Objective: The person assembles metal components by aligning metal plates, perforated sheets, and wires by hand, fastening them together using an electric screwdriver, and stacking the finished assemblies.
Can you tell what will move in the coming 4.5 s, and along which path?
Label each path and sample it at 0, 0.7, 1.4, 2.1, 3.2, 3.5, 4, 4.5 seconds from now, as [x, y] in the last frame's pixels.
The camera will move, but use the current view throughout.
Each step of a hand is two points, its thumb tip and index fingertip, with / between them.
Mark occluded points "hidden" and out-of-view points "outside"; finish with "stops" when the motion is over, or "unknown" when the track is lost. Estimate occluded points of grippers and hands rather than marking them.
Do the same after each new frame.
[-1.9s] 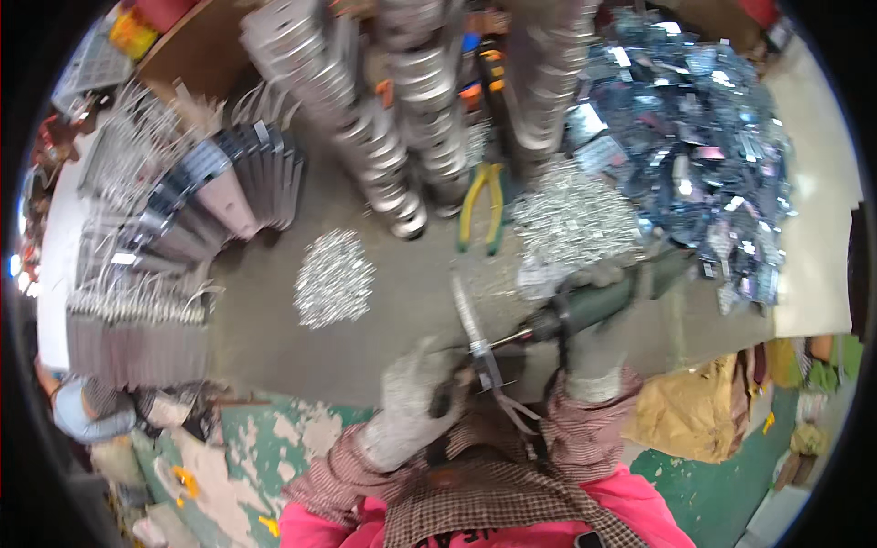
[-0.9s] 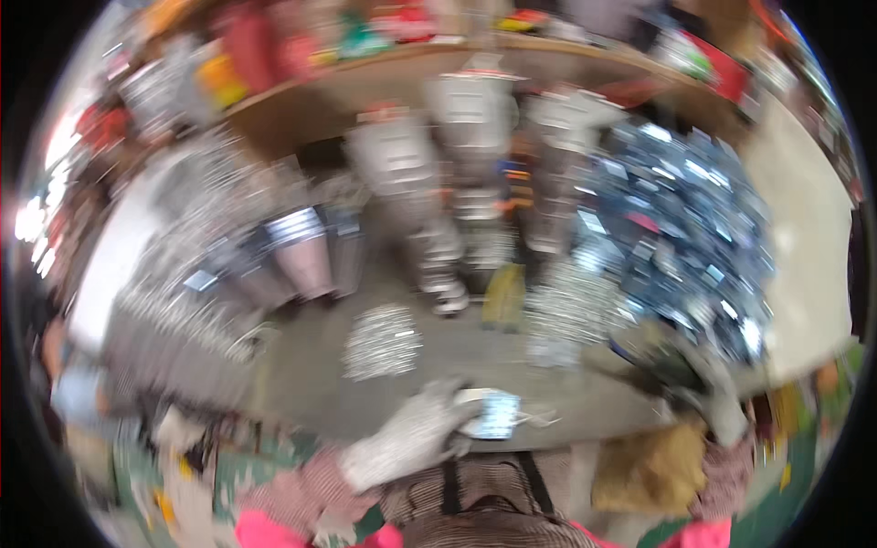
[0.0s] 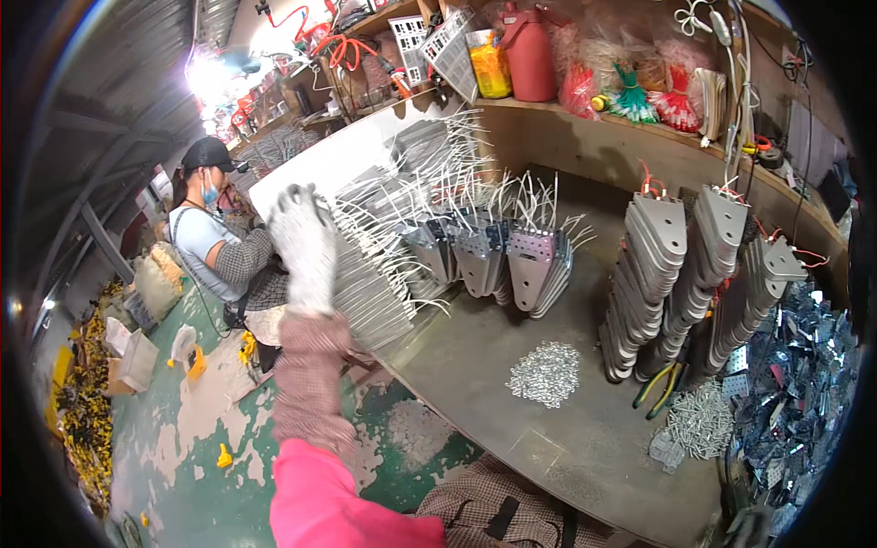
tapered metal plate assembly with wires: hidden [596, 476] [620, 476] [621, 476] [622, 475] [644, 506] [656, 512] [631, 500]
blue perforated metal sheet: hidden [724, 456] [638, 485] [637, 486] [648, 474] [651, 489] [670, 495] [646, 470]
left hand: [321, 200]/[308, 188] [606, 501]/[629, 444] [606, 505]/[646, 451] [609, 504]/[645, 448] [611, 498]/[653, 449] [642, 515]/[656, 491] [740, 381]/[754, 358] [606, 467]/[604, 450]
right hand: [741, 522]/[742, 516] [722, 473]/[731, 453] [696, 454]/[697, 442] [661, 467]/[667, 453] [620, 504]/[626, 493] [615, 524]/[643, 500] [648, 510]/[675, 493] [644, 501]/[657, 474]

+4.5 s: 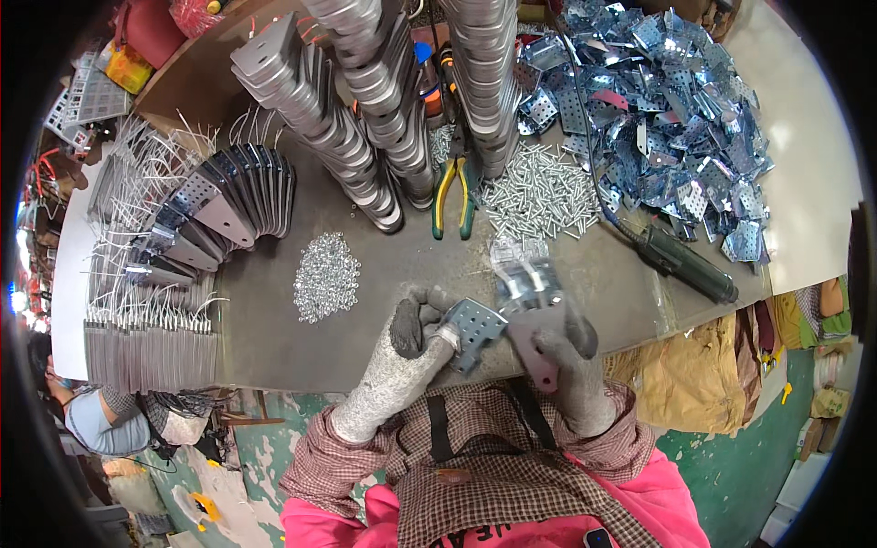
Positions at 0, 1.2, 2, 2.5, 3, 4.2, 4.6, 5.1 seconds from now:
dark green electric screwdriver: [684, 264] [684, 264] [590, 276] [590, 279] [588, 276] [582, 278] stops
tapered metal plate assembly with wires: [534, 333] [473, 332] [489, 348] [486, 346] [490, 349] [484, 355] [480, 350] [474, 353]
blue perforated metal sheet: [528, 288] [473, 308] [487, 317] [481, 323] [485, 321] [476, 329] [473, 329] [465, 325]
blue perforated metal sheet: [474, 332] [462, 310] [476, 320] [472, 325] [475, 325] [469, 332] [464, 333] [456, 330]
left hand: [457, 331]/[441, 312] [474, 388]/[450, 323] [494, 402]/[466, 323] [494, 400]/[465, 321] [359, 277]/[355, 264] [471, 375]/[468, 341] [463, 360]/[460, 328] [462, 365]/[457, 343]
right hand: [545, 332]/[543, 286] [563, 337]/[556, 292] [661, 250]/[637, 217] [652, 252]/[632, 228] [648, 245]/[623, 217] [643, 241]/[619, 234] [640, 243]/[615, 226] [622, 237]/[602, 228]

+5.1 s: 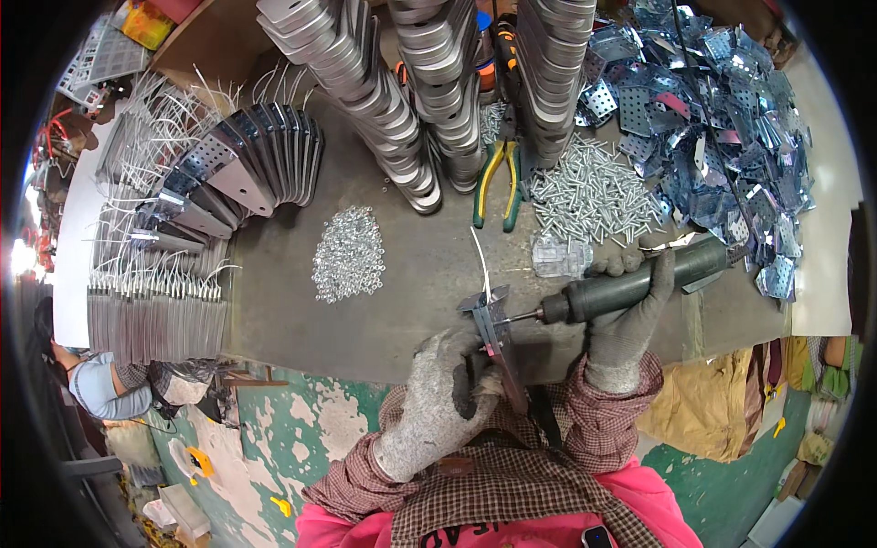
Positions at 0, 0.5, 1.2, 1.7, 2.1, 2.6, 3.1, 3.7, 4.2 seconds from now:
tapered metal plate assembly with wires: [500, 353] [482, 309] [483, 307] [482, 307] [482, 307] [482, 307] [482, 307] [479, 305] [475, 309]
blue perforated metal sheet: [495, 323] [496, 341] [496, 344] [496, 341] [496, 341] [496, 341] [496, 341] [495, 341] [490, 347]
blue perforated metal sheet: [484, 327] [486, 344] [487, 348] [487, 344] [487, 344] [487, 344] [487, 344] [488, 344] [472, 349]
left hand: [486, 367]/[485, 343] [480, 373]/[486, 334] [488, 385]/[490, 303] [465, 349]/[452, 272] [391, 253]/[375, 221] [404, 257]/[389, 214] [441, 287]/[430, 272] [480, 351]/[472, 327] [462, 346]/[463, 326]
right hand: [668, 257]/[648, 242] [670, 252]/[646, 226] [666, 253]/[641, 229] [667, 254]/[645, 229] [664, 254]/[642, 229] [661, 249]/[637, 228] [660, 249]/[635, 229] [663, 251]/[646, 243] [657, 268]/[624, 257]

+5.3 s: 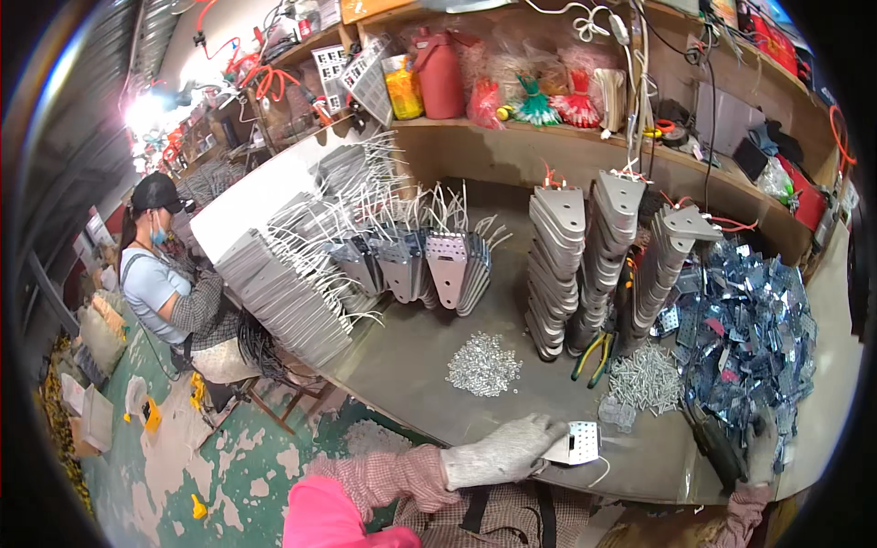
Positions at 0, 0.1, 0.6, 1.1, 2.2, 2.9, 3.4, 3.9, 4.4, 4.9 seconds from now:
tapered metal plate assembly with wires: [562, 444] [538, 384] [433, 275] stops
tapered metal plate assembly with wires: hidden hidden hidden [244, 258] [576, 451] [573, 451] [583, 440] [587, 443] [620, 469] [626, 469]
blue perforated metal sheet: [582, 443] [556, 370] [432, 257] stops
blue perforated metal sheet: hidden hidden hidden hidden [598, 456] [595, 456] [605, 444] [611, 437] [629, 450] [633, 449]
left hand: [543, 462]/[557, 426] [532, 417]/[523, 383] [453, 299]/[424, 287] [288, 271]/[248, 255] [567, 480]/[593, 425] [568, 479]/[586, 425] [578, 471]/[605, 417] [578, 472]/[607, 416] [681, 347]/[685, 337] [685, 320]/[689, 308]
right hand: [748, 435]/[758, 415] [746, 437]/[757, 418] [772, 412]/[779, 401] [686, 451]/[694, 427] [654, 420]/[654, 405] [612, 434]/[620, 410] [665, 401]/[668, 392] [593, 467]/[597, 454] [613, 476]/[635, 451] [616, 476]/[641, 446]

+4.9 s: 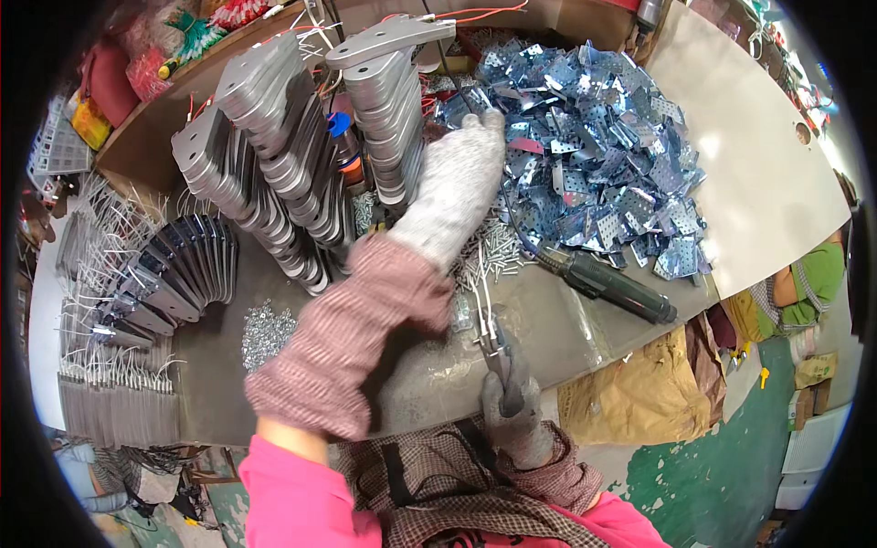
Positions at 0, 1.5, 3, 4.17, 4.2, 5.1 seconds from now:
tapered metal plate assembly with wires: [502, 367] [406, 399] hidden [384, 386] stops
blue perforated metal sheet: hidden [381, 371] hidden [375, 349] stops
left hand: [479, 156]/[478, 138] [374, 372]/[354, 357] unknown
right hand: [497, 378]/[502, 336] [416, 414]/[400, 360] [346, 421]/[359, 355] [470, 396]/[466, 357] [468, 395]/[465, 358] [668, 321]/[680, 312]

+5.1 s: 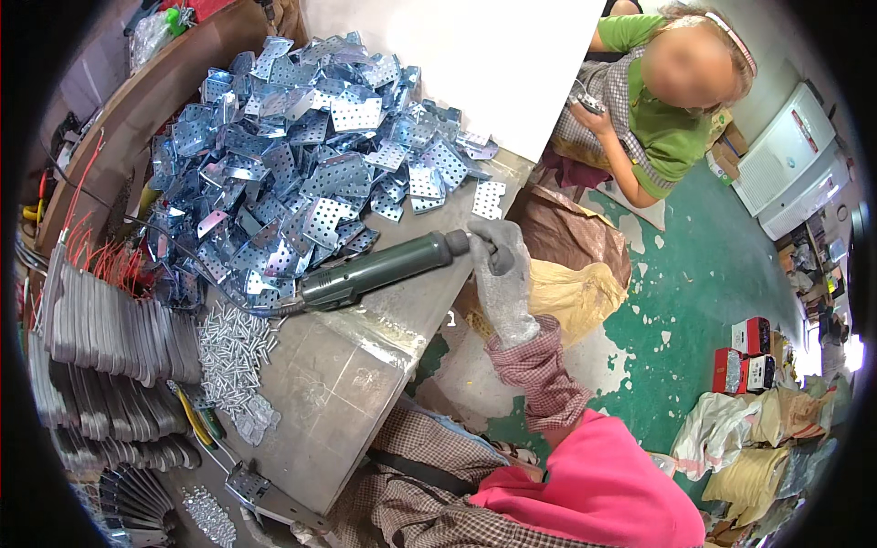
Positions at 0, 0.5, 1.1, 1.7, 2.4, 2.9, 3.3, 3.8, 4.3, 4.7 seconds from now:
blue perforated metal sheet: [489, 199] [490, 194] [500, 211] [523, 213] [516, 229] [540, 200] [547, 196] [564, 165] [569, 160] [559, 162]
right hand: [475, 242]/[481, 221] [478, 211]/[512, 179] [497, 233]/[501, 228] [511, 228]/[538, 202] [510, 241]/[531, 221] [525, 219]/[557, 185] [537, 210]/[563, 182] [563, 175]/[573, 164] [562, 172]/[573, 151] [558, 170]/[574, 153]

